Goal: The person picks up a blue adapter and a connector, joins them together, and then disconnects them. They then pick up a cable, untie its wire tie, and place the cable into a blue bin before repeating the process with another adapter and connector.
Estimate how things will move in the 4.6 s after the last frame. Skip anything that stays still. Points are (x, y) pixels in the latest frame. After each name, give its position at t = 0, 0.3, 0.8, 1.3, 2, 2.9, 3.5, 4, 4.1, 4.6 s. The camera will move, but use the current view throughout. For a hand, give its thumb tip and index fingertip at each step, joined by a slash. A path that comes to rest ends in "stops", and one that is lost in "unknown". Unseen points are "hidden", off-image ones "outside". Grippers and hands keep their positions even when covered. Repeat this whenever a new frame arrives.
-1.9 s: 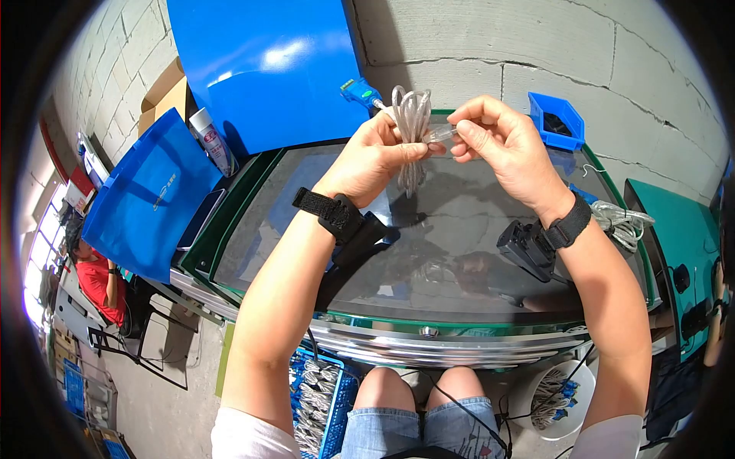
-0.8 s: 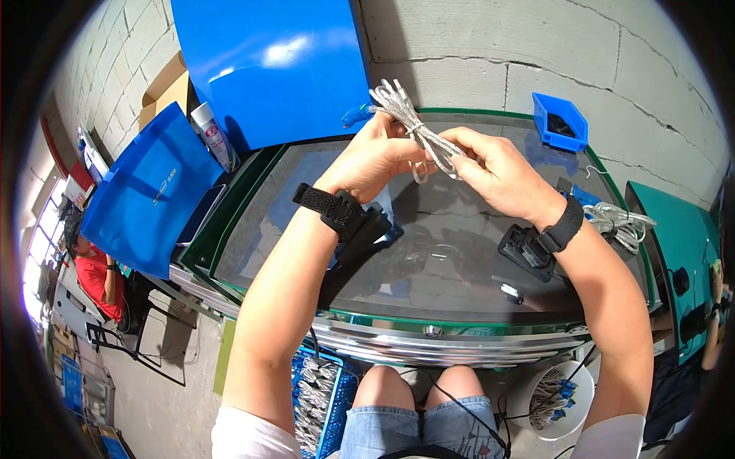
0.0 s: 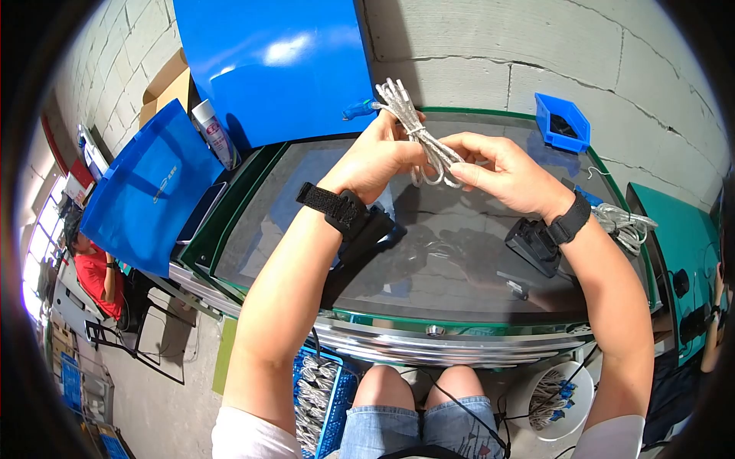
coiled silver cable with blue adapter: (416, 130) (415, 128) (404, 125) (401, 120) (393, 119) (394, 121) (314, 126) (259, 385) (265, 402) (285, 428)
left hand: (429, 155)/(420, 120) (430, 143)/(425, 117) (431, 147)/(420, 113) (442, 143)/(423, 104) (440, 139)/(419, 109) (439, 138)/(415, 111) (350, 123)/(352, 104) (272, 386)/(264, 379) (275, 401)/(268, 398) (296, 436)/(290, 433)
right hand: (455, 170)/(435, 152) (452, 175)/(434, 151) (455, 174)/(441, 139) (451, 176)/(455, 167) (451, 174)/(459, 159) (449, 180)/(461, 163) (462, 174)/(460, 156) (457, 182)/(457, 173) (455, 184)/(455, 175) (452, 186)/(455, 177)

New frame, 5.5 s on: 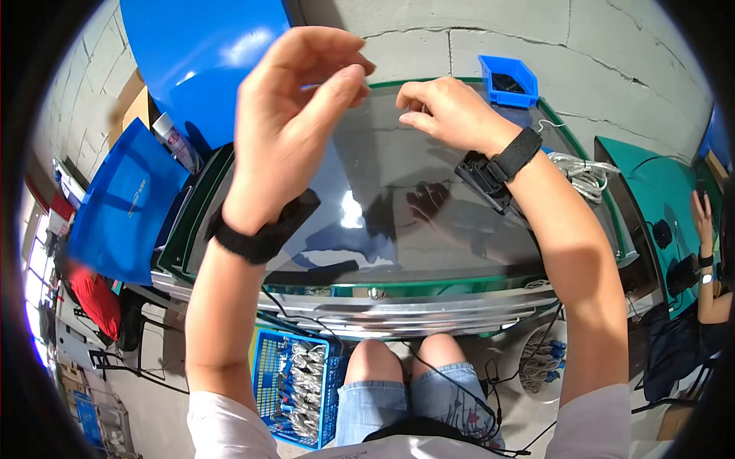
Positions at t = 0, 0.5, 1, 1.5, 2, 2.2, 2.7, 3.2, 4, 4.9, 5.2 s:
coiled silver cable with blue adapter and green terminal connector: (580, 181) (562, 176) (543, 172) (537, 148) (383, 84) (381, 116) (385, 107) (391, 111) (394, 114) stops
left hand: (353, 73)/(356, 49) (339, 102)/(339, 95) (349, 107)/(347, 96) (350, 106)/(348, 99) (336, 85)/(345, 98) (345, 95)/(348, 110) (350, 105)/(352, 82) (358, 127)/(361, 86) (366, 134)/(367, 95) stops
right hand: (408, 116)/(410, 106) (447, 60)/(449, 56) (547, 161)/(548, 140) (537, 160)/(533, 130) (390, 86)/(385, 71) (382, 119)/(378, 94) (384, 130)/(379, 98) (395, 132)/(376, 100) (385, 136)/(377, 108) (382, 135)/(372, 94) (383, 137)/(372, 99)

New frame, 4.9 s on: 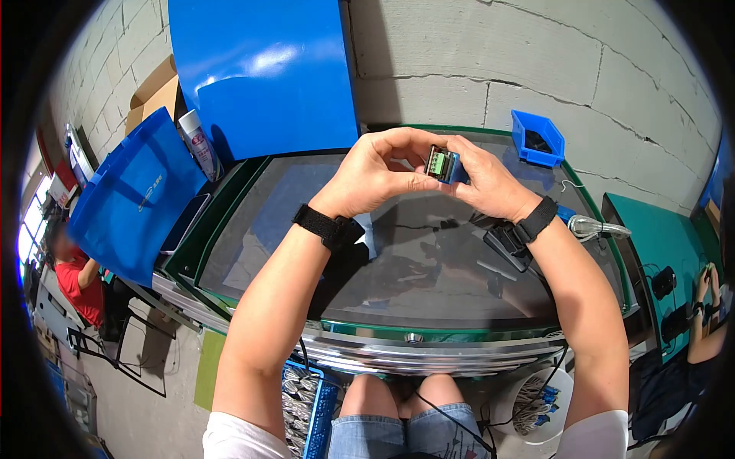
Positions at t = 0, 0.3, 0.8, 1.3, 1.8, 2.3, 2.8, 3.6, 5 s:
coiled silver cable with blue adapter and green terminal connector: (452, 168) (452, 168) (455, 170) (468, 160) (441, 168) (444, 154) (439, 153) (440, 155) (442, 163)
left hand: (438, 190)/(443, 147) (437, 187)/(438, 147) (440, 191)/(443, 144) (430, 156)/(434, 126) (430, 157)/(424, 136) (426, 154)/(422, 129) (415, 143)/(415, 128) (402, 135)/(409, 119) (420, 157)/(412, 138)
right hand: (436, 185)/(432, 143) (437, 187)/(431, 148) (436, 188)/(431, 157) (476, 122)/(441, 147) (435, 182)/(428, 146) (442, 169)/(441, 141) (439, 170)/(443, 149) (437, 177)/(437, 143) (438, 177)/(441, 155)

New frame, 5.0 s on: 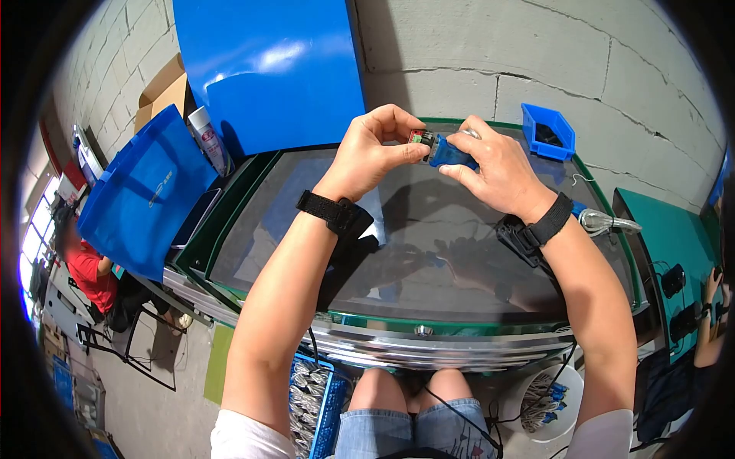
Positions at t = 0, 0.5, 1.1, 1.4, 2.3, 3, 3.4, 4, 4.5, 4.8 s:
coiled silver cable with blue adapter and green terminal connector: (451, 155) (447, 154) (460, 139) (471, 136) (439, 160) (430, 164) (428, 168) (419, 168) (416, 171) (424, 150)
left hand: (429, 149)/(421, 131) (435, 156)/(429, 133) (405, 116)/(401, 105) (411, 109)/(403, 104) (436, 139)/(423, 116) (432, 147)/(424, 129) (426, 142)/(412, 128) (432, 139)/(426, 124) (427, 136)/(414, 130) (444, 158)/(428, 125)
right hand: (448, 169)/(451, 147) (445, 173)/(440, 136) (461, 141)/(448, 119) (466, 128)/(459, 109) (438, 166)/(438, 130) (437, 169)/(433, 125) (434, 168)/(437, 131) (429, 165)/(438, 143) (447, 143)/(444, 134) (447, 139)/(446, 127)

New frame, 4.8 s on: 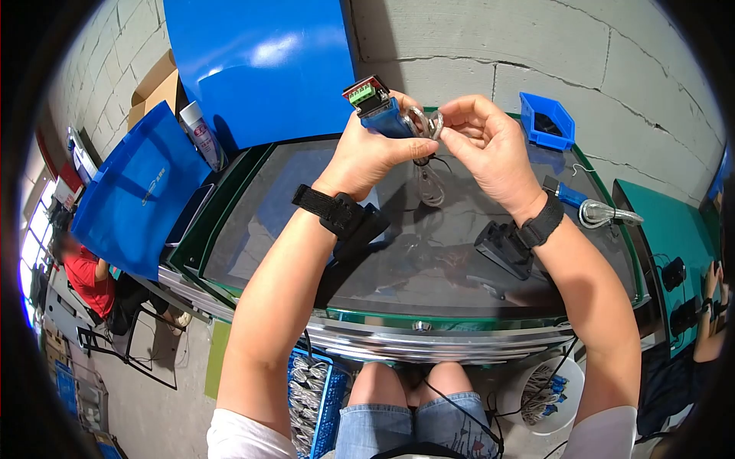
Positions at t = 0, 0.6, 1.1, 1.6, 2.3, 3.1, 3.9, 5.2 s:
coiled silver cable with blue adapter and green terminal connector: (419, 138) (428, 154) (428, 164) (436, 161) (408, 141) (417, 148) (421, 146) (410, 129)
left hand: (441, 146)/(423, 111) (423, 130)/(411, 106) (427, 134)/(417, 117) (447, 165)/(435, 127) (420, 148)/(412, 112) (433, 161)/(429, 135) (437, 160)/(435, 134) (442, 151)/(433, 132)
right hand: (444, 127)/(443, 114) (442, 132)/(438, 116) (432, 145)/(433, 125) (437, 139)/(443, 123) (451, 134)/(448, 122) (448, 122)/(456, 130) (464, 108)/(455, 125) (436, 156)/(425, 139)

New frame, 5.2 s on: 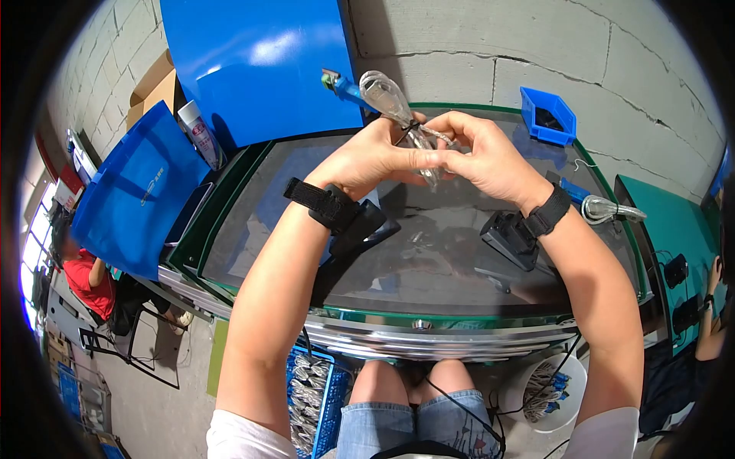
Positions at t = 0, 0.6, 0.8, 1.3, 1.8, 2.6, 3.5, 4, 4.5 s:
coiled silver cable with blue adapter and green terminal connector: (408, 124) (403, 121) (404, 120) (399, 112) (400, 115) (401, 119) (394, 115) (387, 113) (378, 110)
left hand: (440, 146)/(432, 126) (419, 152)/(429, 122) (417, 156)/(432, 124) (428, 138)/(423, 113) (419, 165)/(426, 126) (422, 143)/(426, 129) (422, 133)/(419, 121) (416, 127)/(409, 117) (404, 113)/(398, 106)
right hand: (435, 151)/(424, 134) (438, 151)/(429, 130) (443, 147)/(432, 130) (429, 167)/(419, 127) (442, 151)/(428, 126) (442, 148)/(436, 135) (436, 151)/(427, 140) (437, 149)/(431, 130) (428, 155)/(432, 142)

